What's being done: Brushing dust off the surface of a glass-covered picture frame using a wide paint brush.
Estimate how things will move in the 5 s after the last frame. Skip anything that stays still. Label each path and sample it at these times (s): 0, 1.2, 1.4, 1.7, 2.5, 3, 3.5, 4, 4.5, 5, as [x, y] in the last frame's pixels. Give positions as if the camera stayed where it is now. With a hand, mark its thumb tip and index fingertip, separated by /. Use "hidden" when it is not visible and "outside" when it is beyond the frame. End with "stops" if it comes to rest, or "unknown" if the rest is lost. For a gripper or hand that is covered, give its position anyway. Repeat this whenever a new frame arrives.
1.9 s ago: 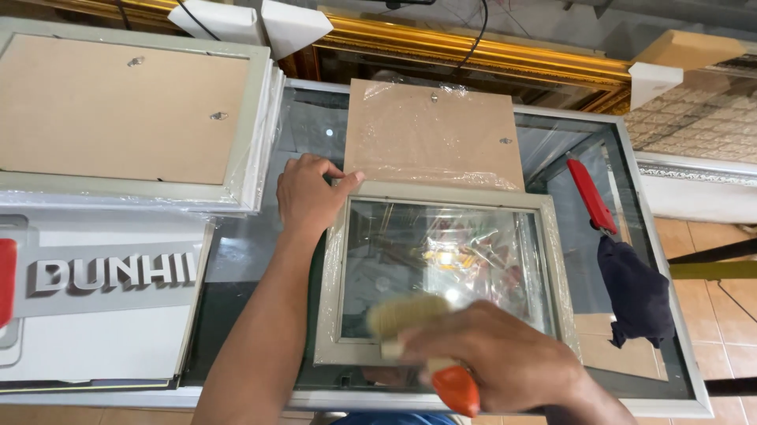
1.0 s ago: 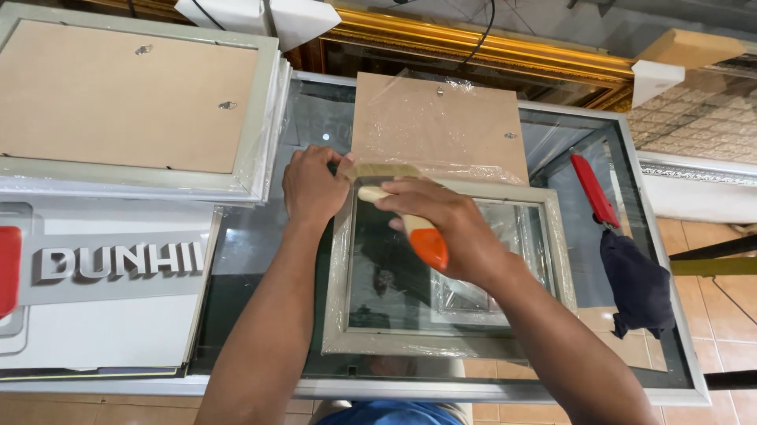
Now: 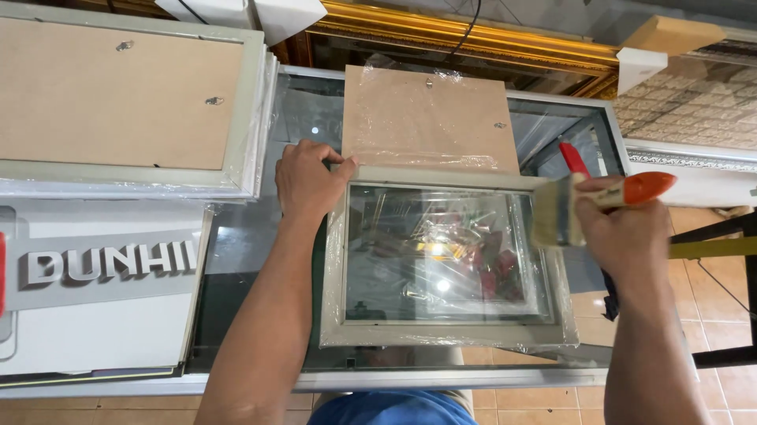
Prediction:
wide paint brush with orange-tipped wooden handle: [588, 203] [410, 280] [440, 281] [626, 258] [590, 194] [379, 269] [389, 263] [588, 198] [357, 320] [469, 217]
right hand: [587, 208]/[584, 191] [388, 300]/[397, 255] [427, 296]/[427, 253] [604, 269]/[610, 237] [567, 207]/[572, 176] [388, 281]/[355, 262] [387, 286]/[365, 253] [580, 208]/[576, 179] [359, 340]/[333, 307] [475, 236]/[468, 201]

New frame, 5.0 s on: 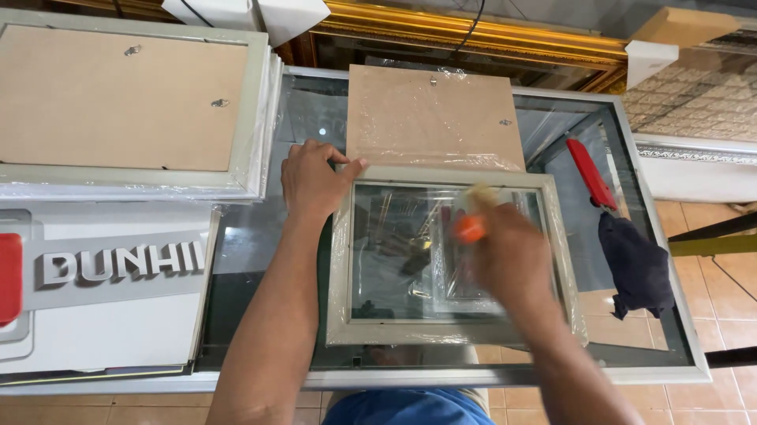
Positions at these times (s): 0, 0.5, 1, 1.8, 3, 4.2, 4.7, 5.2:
wide paint brush with orange-tipped wooden handle: [475, 213] [396, 185] [418, 278] [458, 169] [541, 292] [428, 231] [386, 230] [418, 210]
left hand: [360, 167]/[344, 169] [356, 164]/[342, 166] [359, 165]/[344, 171] [359, 163]/[343, 170] [360, 163]/[340, 173] [460, 236]/[448, 171] [399, 212]/[391, 197] [422, 201]/[415, 179]
right hand: [482, 231]/[474, 197] [404, 196]/[391, 174] [429, 291]/[406, 279] [461, 184]/[446, 160] [553, 305]/[527, 294] [443, 234]/[441, 210] [538, 172]/[530, 162] [557, 158]/[524, 162]

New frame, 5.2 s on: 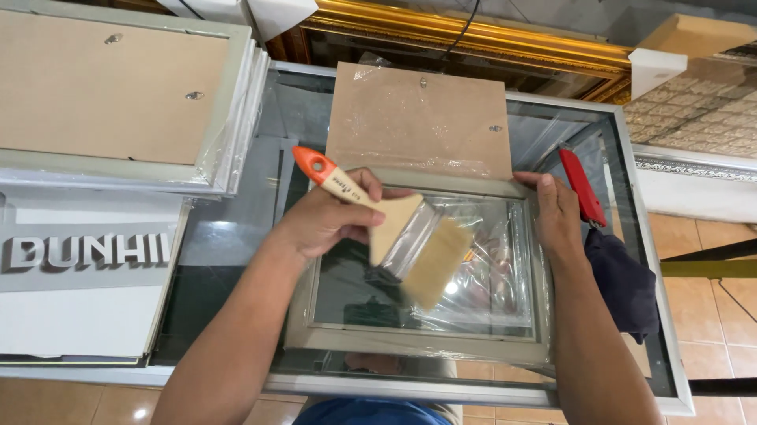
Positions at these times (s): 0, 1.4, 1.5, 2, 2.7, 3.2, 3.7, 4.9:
wide paint brush with orange-tipped wooden handle: [388, 224] [295, 282] [302, 287] [436, 324] [269, 238] [469, 302] [309, 298] [456, 220]
left hand: [391, 215]/[387, 192] [311, 297]/[297, 303] [321, 310]/[311, 313] [441, 346]/[428, 340] [283, 249]/[276, 241] [479, 315]/[477, 301] [316, 308]/[315, 276] [463, 226]/[460, 216]
right hand: [547, 175]/[515, 176] [511, 199]/[513, 185] [511, 198]/[514, 183] [520, 186]/[512, 182] [520, 183]/[513, 183] [525, 176]/[513, 177] stops

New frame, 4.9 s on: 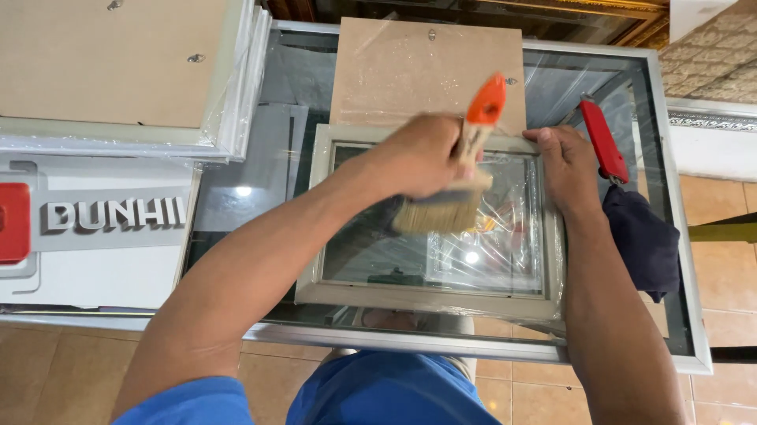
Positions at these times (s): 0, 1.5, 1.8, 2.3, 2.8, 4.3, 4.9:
wide paint brush with orange-tipped wooden handle: [459, 171] [533, 162] [496, 124] [563, 129] [563, 166] [395, 282] [601, 192]
left hand: [465, 177]/[464, 167] [539, 161]/[533, 151] [512, 123]/[496, 104] [403, 132]/[385, 97] [333, 129]/[328, 133] [324, 125]/[322, 124] [324, 127]/[322, 127]
right hand: [545, 128]/[525, 133] [601, 113]/[549, 107] [552, 139]/[552, 100] [522, 158]/[563, 94] [538, 195]/[541, 141] [416, 300]/[390, 260] [662, 181]/[655, 171]

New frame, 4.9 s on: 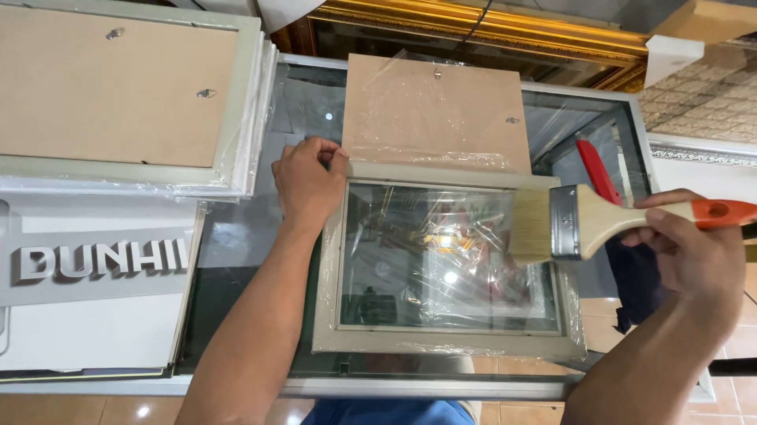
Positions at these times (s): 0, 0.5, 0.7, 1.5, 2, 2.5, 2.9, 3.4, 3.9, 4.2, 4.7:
wide paint brush with orange-tipped wooden handle: [603, 221] [443, 216] [609, 220] [623, 236] [507, 244] [421, 261] [630, 258] [524, 278] [418, 274] [614, 246] [428, 240]
right hand: [659, 212]/[651, 203] [481, 222]/[478, 201] [682, 216]/[677, 204] [712, 239]/[702, 224] [573, 241]/[559, 223] [470, 269]/[461, 249] [717, 240]/[697, 234] [588, 265]/[570, 251] [468, 270]/[457, 260] [703, 232]/[690, 228] [477, 251]/[470, 230]

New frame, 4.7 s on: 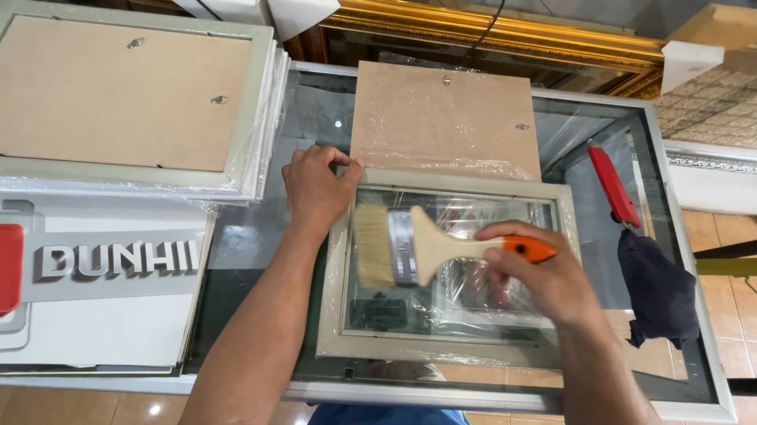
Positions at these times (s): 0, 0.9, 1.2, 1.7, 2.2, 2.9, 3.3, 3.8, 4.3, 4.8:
wide paint brush with orange-tipped wooden handle: [435, 247] [597, 240] [489, 227] [638, 249] [522, 250] [562, 261] [464, 253] [642, 279] [595, 280] [441, 278]
right hand: [484, 259]/[478, 238] [684, 232]/[679, 225] [543, 225]/[537, 215] [732, 239]/[719, 235] [587, 241]/[578, 230] [633, 244]/[622, 236] [514, 250]/[505, 241] [720, 255]/[707, 252] [667, 260]/[644, 255] [489, 270]/[476, 264]

